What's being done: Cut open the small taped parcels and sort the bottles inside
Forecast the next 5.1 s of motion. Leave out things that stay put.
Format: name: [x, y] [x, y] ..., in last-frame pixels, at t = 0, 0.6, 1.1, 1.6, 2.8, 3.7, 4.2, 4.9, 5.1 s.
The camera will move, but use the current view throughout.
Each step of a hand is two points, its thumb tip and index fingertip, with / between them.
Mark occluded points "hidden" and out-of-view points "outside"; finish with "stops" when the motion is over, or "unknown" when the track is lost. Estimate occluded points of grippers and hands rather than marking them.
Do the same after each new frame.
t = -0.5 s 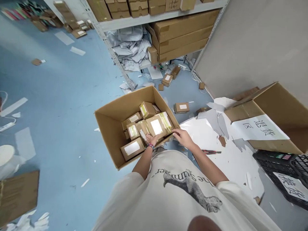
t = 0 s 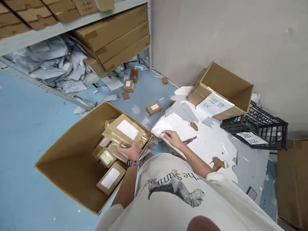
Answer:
slim taped cardboard parcel: [126, 132] [205, 123] [202, 126] stops
taped cardboard parcel with white labels: [118, 151] [118, 151] [129, 147] [134, 148] [142, 130] [185, 122] stops
taped cardboard parcel with white labels: [107, 157] [107, 157] [107, 157] [107, 157] [107, 157] [107, 157] [109, 157] [88, 161] [79, 158]
left hand: [136, 139]/[128, 139] [197, 133]/[200, 124] [130, 142]/[124, 137] [121, 154]/[116, 153] unknown
right hand: [163, 134]/[161, 134] [207, 137]/[203, 136] [160, 131]/[159, 131] [130, 140]/[130, 140] [154, 138]/[155, 125] [157, 131]/[156, 127] [111, 155]/[108, 155] [113, 152]/[108, 149] [107, 152]/[105, 141]

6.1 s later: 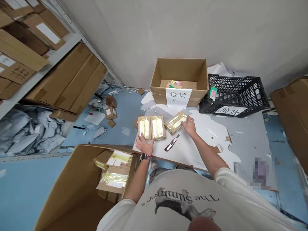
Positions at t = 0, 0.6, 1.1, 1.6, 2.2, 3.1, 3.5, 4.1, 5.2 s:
slim taped cardboard parcel: [176, 122] [169, 126] [169, 125] [169, 125] [169, 125] [176, 125] [197, 147] [195, 136] [190, 146]
red and black utility knife: [172, 143] [172, 143] [172, 145] [184, 147] [199, 150] [221, 149] [226, 152] stops
left hand: [153, 137]/[141, 133] [157, 135]/[142, 134] [163, 149]/[162, 143] unknown
right hand: [182, 121]/[187, 116] [172, 120]/[170, 113] unknown

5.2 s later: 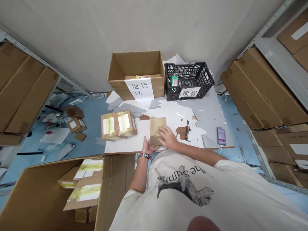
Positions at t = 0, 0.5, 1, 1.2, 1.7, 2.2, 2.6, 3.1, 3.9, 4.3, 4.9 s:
slim taped cardboard parcel: [158, 130] [161, 123] [165, 124] [166, 132] [165, 122] [165, 121] [164, 121] stops
red and black utility knife: [187, 130] [187, 130] [187, 130] [187, 130] [186, 127] [191, 125] [200, 121] [162, 122] [160, 120] [165, 117] [159, 119]
right hand: [158, 138]/[157, 133] [176, 126]/[174, 120] [180, 129]/[178, 128] [178, 126]/[175, 126] [185, 131]/[188, 129] [190, 131]/[191, 130] [193, 116]/[193, 117] [164, 124]/[163, 123] [163, 124]/[163, 123] [171, 119]/[171, 119] [164, 122]/[164, 121]

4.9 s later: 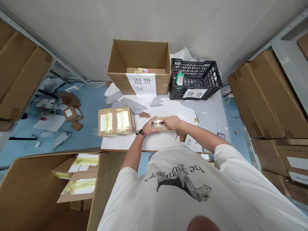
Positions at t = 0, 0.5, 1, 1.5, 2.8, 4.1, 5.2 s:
slim taped cardboard parcel: [164, 124] [166, 124] [166, 124] [167, 130] stops
red and black utility knife: [161, 123] [180, 122] [183, 123] [185, 132] [184, 132] [185, 131] [188, 129]
left hand: [159, 130]/[156, 116] [159, 131]/[157, 117] [159, 131]/[157, 117] [158, 136]/[160, 122] [174, 128]/[178, 125] [175, 126]/[178, 123] [176, 134]/[176, 129]
right hand: [165, 124]/[165, 123] [183, 123]/[182, 123] [188, 126]/[186, 124] [190, 134]/[188, 131] [186, 137]/[184, 130] [187, 135]/[185, 128] [191, 131]/[189, 133]

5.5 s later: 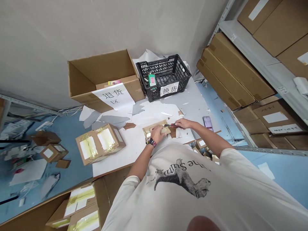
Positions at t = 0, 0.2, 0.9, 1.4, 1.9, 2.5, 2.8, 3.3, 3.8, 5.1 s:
slim taped cardboard parcel: [156, 132] [157, 132] [157, 130] [157, 129] [161, 129] [161, 131] [162, 131] [162, 131] [163, 130] [160, 125]
red and black utility knife: [173, 125] [177, 127] [178, 122] [141, 135] [144, 139] [144, 142] [145, 139] [136, 147] [148, 144] [136, 148]
left hand: [165, 133]/[165, 129] [165, 135]/[166, 130] [165, 130]/[163, 124] [141, 134]/[140, 133] [144, 140]/[145, 137] [145, 142]/[147, 140] [146, 142]/[148, 140] [135, 148]/[135, 144] [147, 149]/[148, 142] [153, 135]/[150, 129]
right hand: [174, 125]/[177, 128] [175, 127]/[180, 129] [180, 122]/[177, 124] [156, 136]/[154, 130] [160, 134]/[157, 132] [161, 136]/[156, 131] [161, 136]/[161, 135] [158, 132]/[151, 129] [156, 131]/[152, 128] [173, 125]/[168, 122]

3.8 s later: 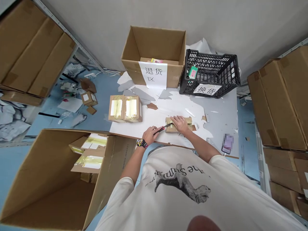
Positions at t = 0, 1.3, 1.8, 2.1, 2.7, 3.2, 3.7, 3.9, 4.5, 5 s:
slim taped cardboard parcel: [179, 124] [179, 118] [178, 122] [178, 122] [177, 122] [176, 122] [179, 122] stops
red and black utility knife: [161, 129] [150, 127] [152, 124] [150, 123] [179, 123] [177, 120] [196, 124] [198, 125] [204, 128] [196, 125]
left hand: [158, 133]/[162, 127] [169, 124]/[168, 117] [153, 130]/[151, 123] [154, 127]/[151, 125] [169, 126]/[163, 113] [169, 127]/[169, 114] [168, 127]/[168, 115] [168, 127]/[168, 116] [179, 121]/[184, 114] [182, 120]/[186, 117]
right hand: [173, 122]/[170, 117] [191, 124]/[188, 120] [193, 133]/[191, 133] [193, 128]/[192, 127] [183, 126]/[179, 120] [182, 123]/[177, 119] [200, 127]/[197, 125] [203, 129]/[199, 125] [206, 134]/[202, 126] [200, 132]/[194, 122]

